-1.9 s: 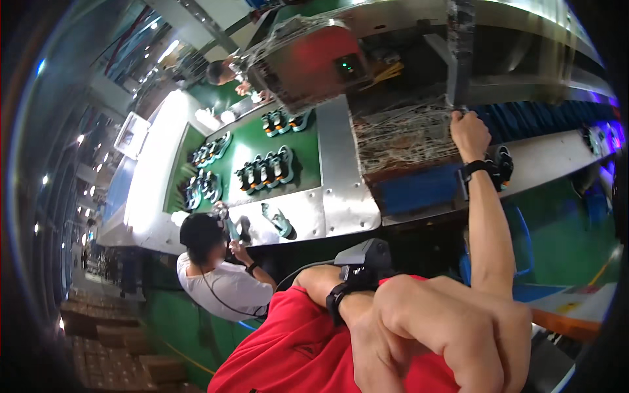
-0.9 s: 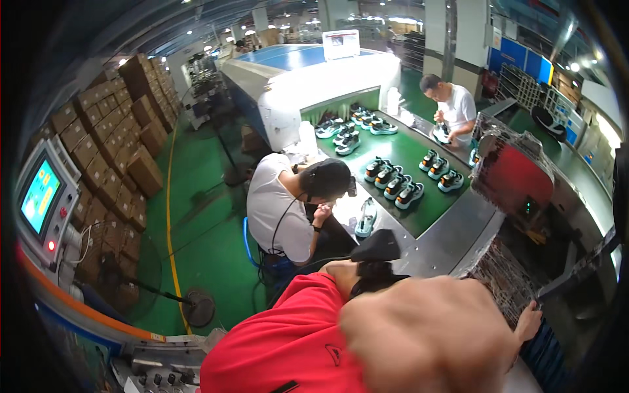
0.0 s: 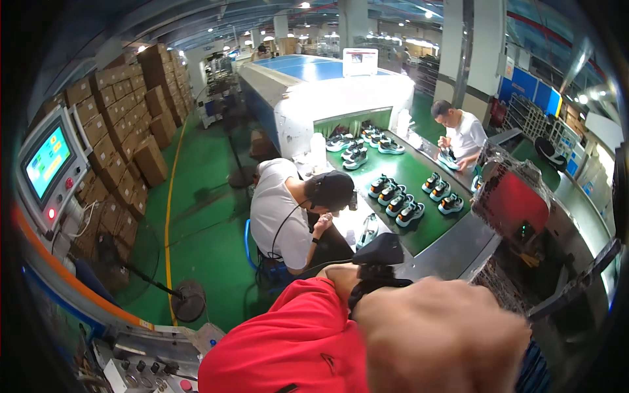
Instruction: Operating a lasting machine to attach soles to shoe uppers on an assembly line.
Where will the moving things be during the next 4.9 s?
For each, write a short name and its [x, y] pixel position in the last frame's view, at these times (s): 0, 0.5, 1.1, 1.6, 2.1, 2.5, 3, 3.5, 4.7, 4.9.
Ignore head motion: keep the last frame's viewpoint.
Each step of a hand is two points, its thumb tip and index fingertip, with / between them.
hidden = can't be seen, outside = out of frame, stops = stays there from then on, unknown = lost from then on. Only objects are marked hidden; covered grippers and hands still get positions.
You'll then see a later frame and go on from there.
pair of black and light-blue sneakers: [509, 369] [509, 369] [500, 370] [498, 370] [481, 381] outside outside outside outside outside
left hand: outside [482, 325]/[505, 305] [464, 303]/[493, 298] [466, 303]/[494, 297] [466, 303]/[495, 298] [465, 303]/[495, 298] [465, 301]/[496, 297] [465, 299]/[494, 297] [475, 309]/[493, 315] [476, 309]/[495, 316]
right hand: [526, 320]/[522, 334] [508, 372]/[509, 370] [475, 388]/[480, 389] [461, 392]/[474, 384] [448, 391]/[457, 391] outside outside outside outside outside

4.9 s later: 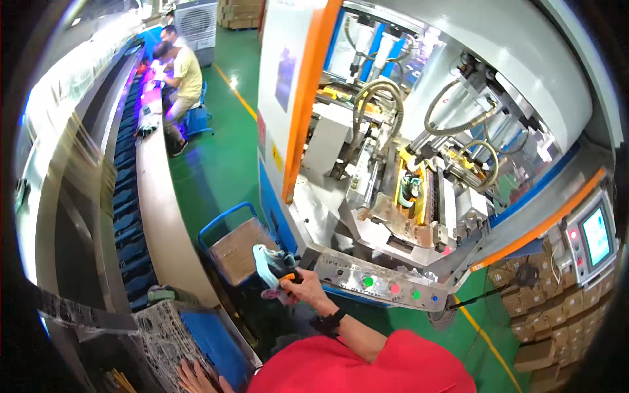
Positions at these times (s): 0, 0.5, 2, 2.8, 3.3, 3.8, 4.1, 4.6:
pair of black and light-blue sneakers: [274, 266] [299, 294] [482, 343] [510, 368] [526, 377] [536, 379] [540, 381] outside
left hand: [220, 376]/[195, 359] [249, 360]/[228, 343] [508, 349]/[510, 350] [534, 356]/[531, 358] unknown
right hand: [283, 281]/[286, 282] [312, 311]/[310, 302] [480, 349]/[476, 350] [511, 369]/[508, 369] [525, 377]/[523, 378] [536, 380]/[534, 381] [540, 383]/[538, 383] outside

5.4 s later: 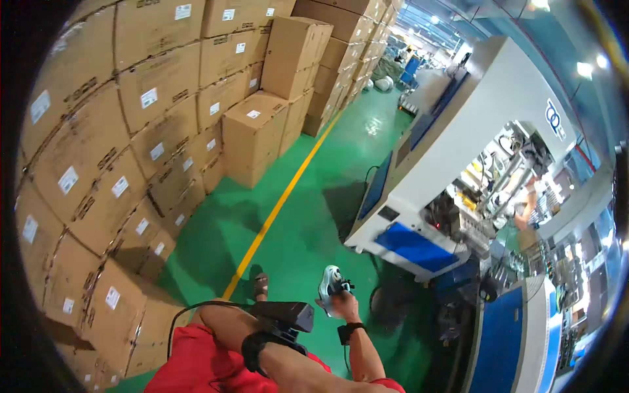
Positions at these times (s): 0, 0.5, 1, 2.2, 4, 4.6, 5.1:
pair of black and light-blue sneakers: [334, 288] [343, 295] [335, 200] [377, 148] [466, 100] [470, 120] [468, 128]
left hand: outside [303, 76]/[363, 65] [353, 49]/[378, 62] [390, 50]/[401, 58] [405, 119]/[403, 121] [418, 121]/[419, 122] [429, 119]/[429, 120]
right hand: [332, 303]/[334, 299] [343, 292]/[350, 294] [336, 202]/[339, 204] [375, 145]/[379, 149] [468, 109]/[469, 109] [473, 125]/[473, 125] [471, 134]/[471, 132]

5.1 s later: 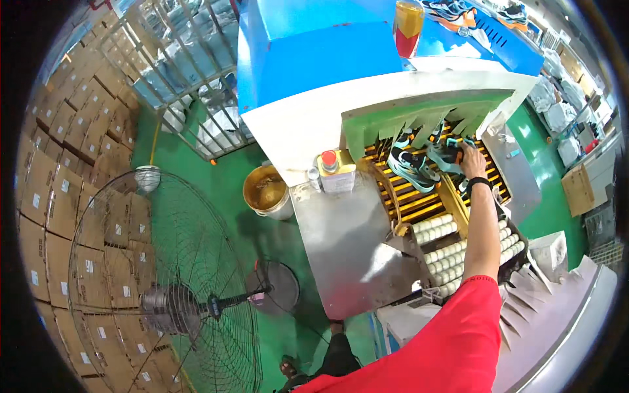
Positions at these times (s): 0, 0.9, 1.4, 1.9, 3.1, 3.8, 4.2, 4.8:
pair of black and light-blue sneakers: [447, 155] [423, 181] hidden hidden hidden hidden hidden hidden
left hand: [250, 385]/[255, 388] outside outside outside outside outside unknown
right hand: [463, 157]/[461, 144] outside unknown

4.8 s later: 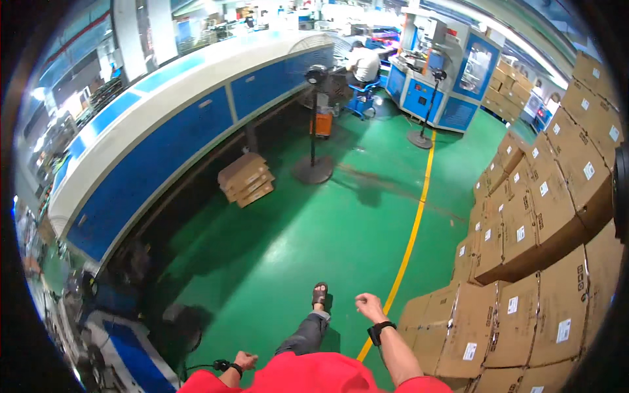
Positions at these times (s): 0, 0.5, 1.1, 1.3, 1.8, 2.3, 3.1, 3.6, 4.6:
left hand: [256, 355]/[257, 358] [322, 219]/[317, 222] [369, 166]/[362, 170] [374, 153]/[368, 156] [384, 114]/[380, 118] [373, 101]/[371, 105] [391, 63]/[390, 64] [377, 42]/[375, 42] [369, 42]/[369, 39]
right hand: [358, 302]/[358, 300] [407, 269]/[406, 271] [416, 162]/[415, 162] [409, 145]/[408, 145] [422, 132]/[423, 132] [393, 84]/[392, 85] [411, 59]/[410, 59] [407, 53]/[407, 53] [383, 45]/[382, 45]

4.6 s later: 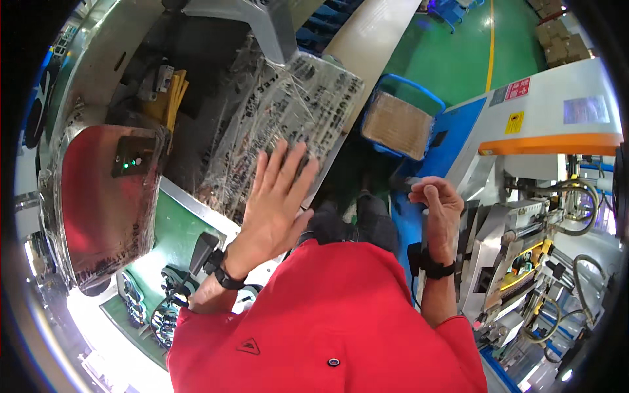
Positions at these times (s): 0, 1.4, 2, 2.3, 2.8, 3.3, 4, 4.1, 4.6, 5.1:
left hand: [305, 212]/[313, 163] [308, 213]/[304, 182] [287, 201]/[291, 172] [283, 199]/[289, 170] [288, 203]/[291, 172] [297, 203]/[291, 173] [328, 221]/[319, 185] [333, 226]/[324, 194] [342, 229]/[351, 201] [311, 222]/[314, 186]
right hand: [430, 185]/[425, 180] [451, 177]/[447, 174] [460, 172]/[455, 169] [460, 175]/[456, 173] [461, 180]/[457, 177] [470, 153]/[466, 150] unknown

